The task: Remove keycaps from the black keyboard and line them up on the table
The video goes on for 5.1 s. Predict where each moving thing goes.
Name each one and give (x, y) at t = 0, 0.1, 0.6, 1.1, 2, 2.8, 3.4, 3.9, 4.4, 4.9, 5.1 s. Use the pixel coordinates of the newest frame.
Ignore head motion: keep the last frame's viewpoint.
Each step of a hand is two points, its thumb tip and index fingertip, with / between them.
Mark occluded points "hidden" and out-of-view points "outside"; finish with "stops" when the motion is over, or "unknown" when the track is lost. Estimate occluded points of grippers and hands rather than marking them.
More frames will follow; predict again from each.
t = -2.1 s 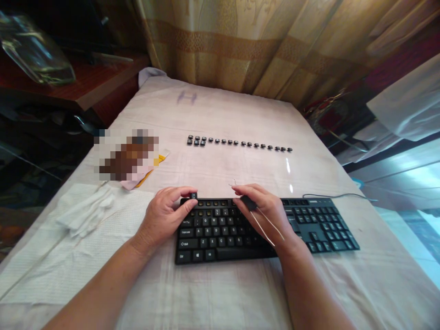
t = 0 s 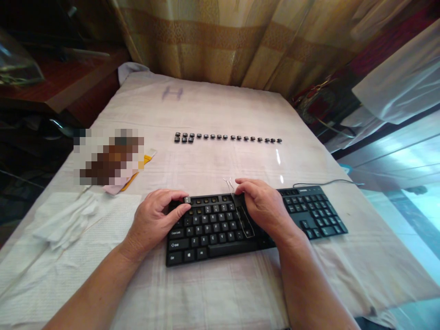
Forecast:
wire keycap puller with black handle: (238, 203) (238, 201) (238, 196) (238, 196) (238, 196) (238, 196) (238, 196) (238, 196) (243, 204) (242, 203) (253, 191)
black keycap: (187, 200) (187, 200) (192, 206) (197, 212) (198, 147) (197, 142) stops
left hand: (188, 204)/(187, 198) (188, 204)/(188, 198) (193, 210)/(195, 202) (198, 215)/(196, 211) (166, 190)/(173, 188) (171, 193)/(177, 190) (170, 193)/(177, 190) (173, 193)/(178, 191) (174, 194)/(178, 190) (174, 195)/(180, 192) (176, 197)/(181, 193)
right hand: (248, 191)/(236, 195) (248, 190)/(236, 192) (220, 203)/(211, 195) (204, 216)/(198, 209) (201, 148)/(198, 144) (200, 143)/(198, 140) (200, 144)/(198, 139) (229, 168)/(220, 170) (241, 195)/(228, 193) (247, 195)/(233, 191) (250, 189)/(241, 182)

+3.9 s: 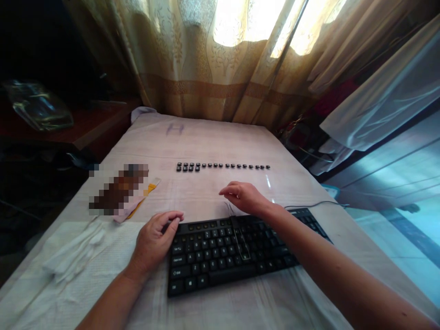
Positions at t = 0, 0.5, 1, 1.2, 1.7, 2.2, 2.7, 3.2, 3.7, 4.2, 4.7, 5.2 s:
wire keycap puller with black handle: (236, 226) (239, 228) (238, 227) (246, 215) (291, 197) (283, 200) stops
left hand: (177, 219)/(181, 217) (177, 220)/(180, 216) (178, 221)/(182, 218) (180, 223)/(183, 219) (187, 229)/(191, 226) (186, 229)/(191, 226) (185, 228)/(191, 226) (186, 228)/(191, 225) (187, 230)/(191, 226) (186, 228)/(191, 225) stops
right hand: (226, 194)/(218, 196) (238, 220)/(226, 218) (243, 220)/(231, 216) (245, 213)/(237, 207) (286, 200)/(284, 194) (285, 196)/(280, 196) (282, 197)/(279, 197) (283, 197)/(279, 197) (284, 195)/(282, 197) (285, 197)/(281, 197) (282, 197)/(281, 196) (281, 199)/(279, 196)

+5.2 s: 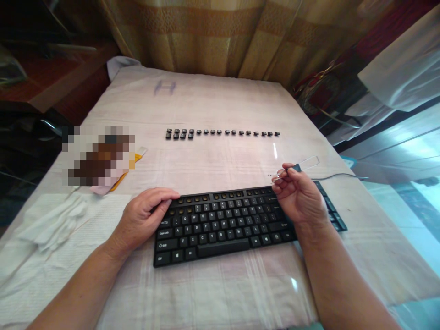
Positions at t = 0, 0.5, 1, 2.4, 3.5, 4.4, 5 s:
wire keycap puller with black handle: (289, 171) (266, 172) (211, 184) (210, 197) (226, 184) (210, 205) (230, 201)
black keycap: (197, 207) (197, 207) (197, 207) (197, 211) (202, 202) (188, 210) (171, 195)
left hand: (169, 201)/(178, 199) (167, 200)/(177, 198) (166, 201)/(177, 199) (166, 201)/(177, 199) (169, 202)/(177, 199) (186, 216)/(186, 211) (172, 200)/(174, 192)
right hand: (288, 170)/(286, 167) (253, 176)/(253, 173) (202, 195)/(203, 189) (196, 205)/(198, 211) (205, 192)/(213, 197) (191, 211)/(190, 211) (227, 198)/(212, 191)

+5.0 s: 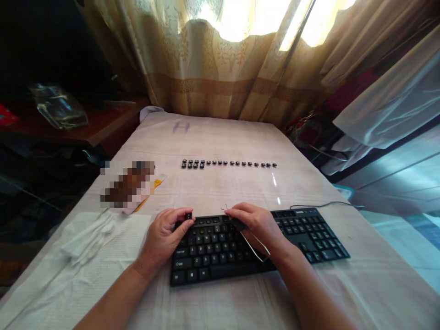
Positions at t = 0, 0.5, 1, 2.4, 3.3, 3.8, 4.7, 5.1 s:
wire keycap puller with black handle: (239, 224) (242, 235) hidden (237, 226) stops
black keycap: (188, 215) (193, 221) (200, 225) (207, 167) (206, 167) hidden hidden hidden
left hand: (190, 220)/(191, 213) (191, 225)/(195, 215) (195, 230)/(196, 223) (179, 211)/(184, 207) stops
right hand: (236, 220)/(223, 214) (243, 221)/(229, 219) (204, 230)/(199, 224) (210, 168)/(208, 166) (210, 168)/(209, 166) (202, 168)/(201, 166) (197, 168)/(197, 169) (191, 168)/(191, 167)

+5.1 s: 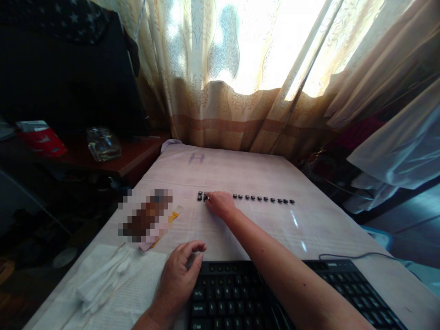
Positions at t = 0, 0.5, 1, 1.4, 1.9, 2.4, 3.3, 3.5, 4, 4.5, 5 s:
wire keycap puller with black handle: (262, 277) (262, 277) (262, 277) (262, 277) (262, 277) (262, 277) (262, 277) (262, 277) (262, 277) (269, 291) (261, 281)
left hand: (198, 254)/(203, 248) (199, 255)/(203, 248) (192, 245)/(194, 239) (196, 202)/(196, 195) (199, 199)/(200, 197) (198, 200)/(199, 195) (198, 201)/(198, 195) (197, 202)/(197, 195) (187, 222)/(190, 217) (187, 264)/(190, 255) (188, 271)/(194, 262)
right hand: (208, 200)/(207, 199) (207, 199)/(208, 198) (244, 209)/(240, 210) (246, 214)/(243, 213) (246, 214)/(244, 214) (227, 205)/(224, 198) (225, 201)/(222, 198) (224, 201)/(222, 198) (245, 221)/(239, 219) (264, 272)/(254, 267) (271, 269)/(265, 270)

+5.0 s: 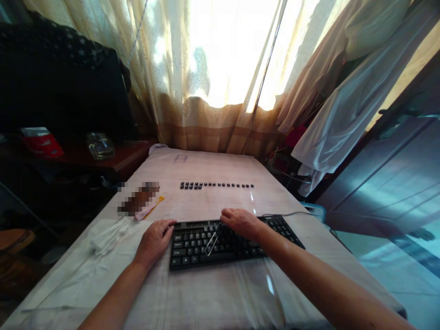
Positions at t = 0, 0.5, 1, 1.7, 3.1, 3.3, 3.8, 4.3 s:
wire keycap puller with black handle: (221, 228) (238, 209) (228, 215) (217, 210) (210, 221) stops
left hand: (172, 226)/(177, 222) (169, 226)/(176, 224) (172, 227)/(176, 226) (180, 212)/(185, 212) (181, 215)/(186, 216) stops
right hand: (227, 219)/(224, 222) (224, 215)/(230, 214) (215, 222)/(220, 223) (210, 216)/(213, 216) (207, 224)/(205, 225) (208, 224)/(205, 225) (207, 224)/(207, 228) (208, 225)/(202, 227)

